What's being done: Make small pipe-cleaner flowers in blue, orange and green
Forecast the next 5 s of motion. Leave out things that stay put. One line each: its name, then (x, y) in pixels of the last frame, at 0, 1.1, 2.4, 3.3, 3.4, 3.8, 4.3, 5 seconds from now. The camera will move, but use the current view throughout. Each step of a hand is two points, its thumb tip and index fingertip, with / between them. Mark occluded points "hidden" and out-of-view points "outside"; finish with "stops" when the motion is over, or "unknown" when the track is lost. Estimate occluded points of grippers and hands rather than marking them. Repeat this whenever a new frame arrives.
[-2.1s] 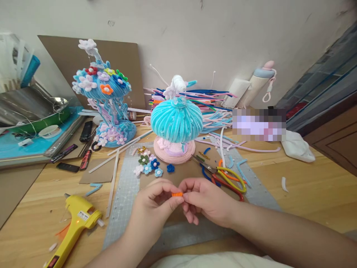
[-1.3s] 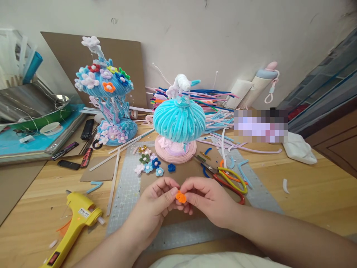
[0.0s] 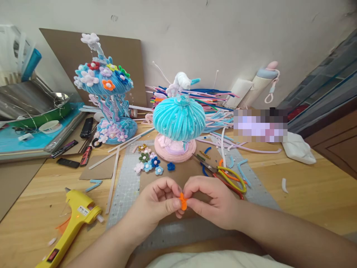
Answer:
orange pipe-cleaner flower: (183, 202) (186, 213) (184, 196) (182, 186) (181, 187) (180, 188) (182, 186) (179, 190)
left hand: (183, 199)/(179, 197) (186, 205)/(183, 209) (183, 196)/(180, 199) (178, 194)/(181, 191) (177, 195)/(181, 191) (176, 196)/(180, 203) (183, 189)/(182, 190) (185, 192)/(179, 195)
right hand: (187, 201)/(185, 203) (187, 215)/(189, 211) (187, 197)/(188, 191) (188, 191)/(184, 195) (188, 192)/(185, 195) (186, 194)/(183, 196) (187, 191)/(187, 197) (186, 195)/(180, 199)

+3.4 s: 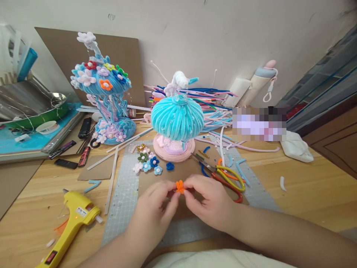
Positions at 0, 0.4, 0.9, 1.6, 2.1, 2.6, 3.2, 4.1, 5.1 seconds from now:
left hand: (176, 194)/(180, 190) (175, 196)/(179, 202) (182, 189)/(181, 189) (184, 192)/(177, 195) (183, 191)/(178, 192) (183, 190)/(178, 191) (181, 188)/(179, 189) (180, 185)/(179, 195) (181, 188)/(179, 190)

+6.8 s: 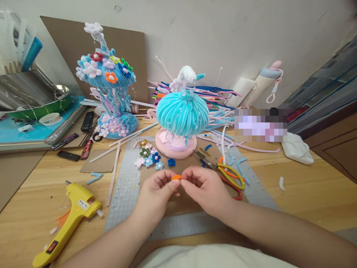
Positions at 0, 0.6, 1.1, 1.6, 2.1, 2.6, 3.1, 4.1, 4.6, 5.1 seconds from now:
orange pipe-cleaner flower: (177, 178) (178, 182) (177, 178) (179, 179) (178, 182) (179, 190) (178, 185) (180, 181) (180, 187) (182, 184)
left hand: (183, 179)/(179, 181) (183, 181)/(178, 185) (182, 181)/(179, 183) (183, 183)/(179, 185) (183, 183)/(179, 188) (185, 189)/(180, 196) (183, 185)/(180, 190) (182, 179)/(177, 181) (182, 187)/(178, 187) (185, 185)/(180, 184)
right hand: (182, 181)/(183, 186) (182, 181)/(180, 183) (184, 184)/(180, 188) (184, 183)/(185, 188) (183, 184)/(182, 188) (186, 188)/(182, 197) (186, 189)/(187, 195) (179, 182)/(180, 184) (180, 185)/(182, 189) (180, 183)/(184, 187)

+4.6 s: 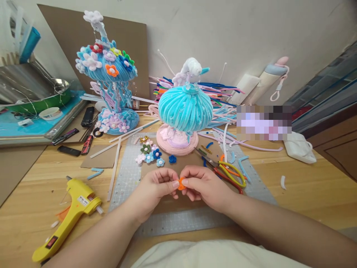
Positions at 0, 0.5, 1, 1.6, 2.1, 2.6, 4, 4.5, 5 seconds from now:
orange pipe-cleaner flower: (181, 184) (183, 180) (181, 173) (179, 178) (178, 178) (178, 179) (180, 180) (181, 184) (181, 187)
left hand: (183, 183)/(179, 183) (187, 182)/(181, 181) (185, 179)/(179, 181) (186, 180)/(181, 179) (181, 177)/(178, 177) (181, 178)/(179, 178) (186, 180)/(181, 183) (184, 185)/(184, 186) (186, 186)/(181, 189)
right hand: (181, 181)/(183, 186) (182, 180)/(186, 183) (180, 176)/(182, 179) (180, 181)/(184, 185) (182, 180)/(181, 179) (184, 180)/(177, 180) (181, 176)/(182, 180) (186, 186)/(182, 184) (190, 188)/(185, 190)

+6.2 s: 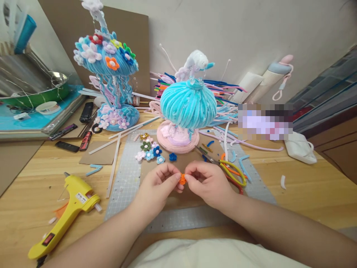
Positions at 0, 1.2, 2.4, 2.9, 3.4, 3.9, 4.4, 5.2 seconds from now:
left hand: (183, 175)/(182, 179) (181, 178)/(179, 176) (182, 178)/(181, 180) (181, 182)/(183, 185) (184, 183)/(186, 182) (184, 180)/(185, 181) (184, 182)/(181, 182) (185, 175)/(181, 176)
right hand: (185, 177)/(188, 183) (186, 176)/(182, 178) (184, 177)/(181, 177) (188, 184)/(183, 184) (187, 184)/(186, 185) (188, 181)/(186, 185) (184, 180)/(185, 186) (182, 173)/(183, 176)

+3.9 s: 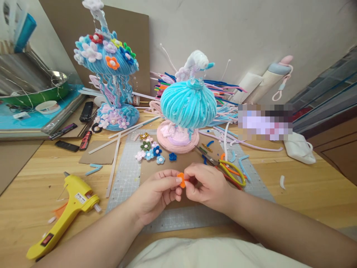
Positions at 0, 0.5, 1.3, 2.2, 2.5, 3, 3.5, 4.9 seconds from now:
left hand: (183, 180)/(185, 181) (183, 182)/(181, 182) (184, 175)/(181, 176) (182, 179)/(182, 180) (183, 180)/(182, 180) (183, 179)/(181, 180) (183, 181)/(180, 182) (185, 183)/(177, 182)
right hand: (188, 181)/(186, 185) (183, 180)/(185, 186) (182, 173)/(183, 176) (186, 182)/(183, 182) (188, 182)/(184, 182) (187, 180)/(184, 181) (183, 182)/(184, 186) (186, 184)/(182, 184)

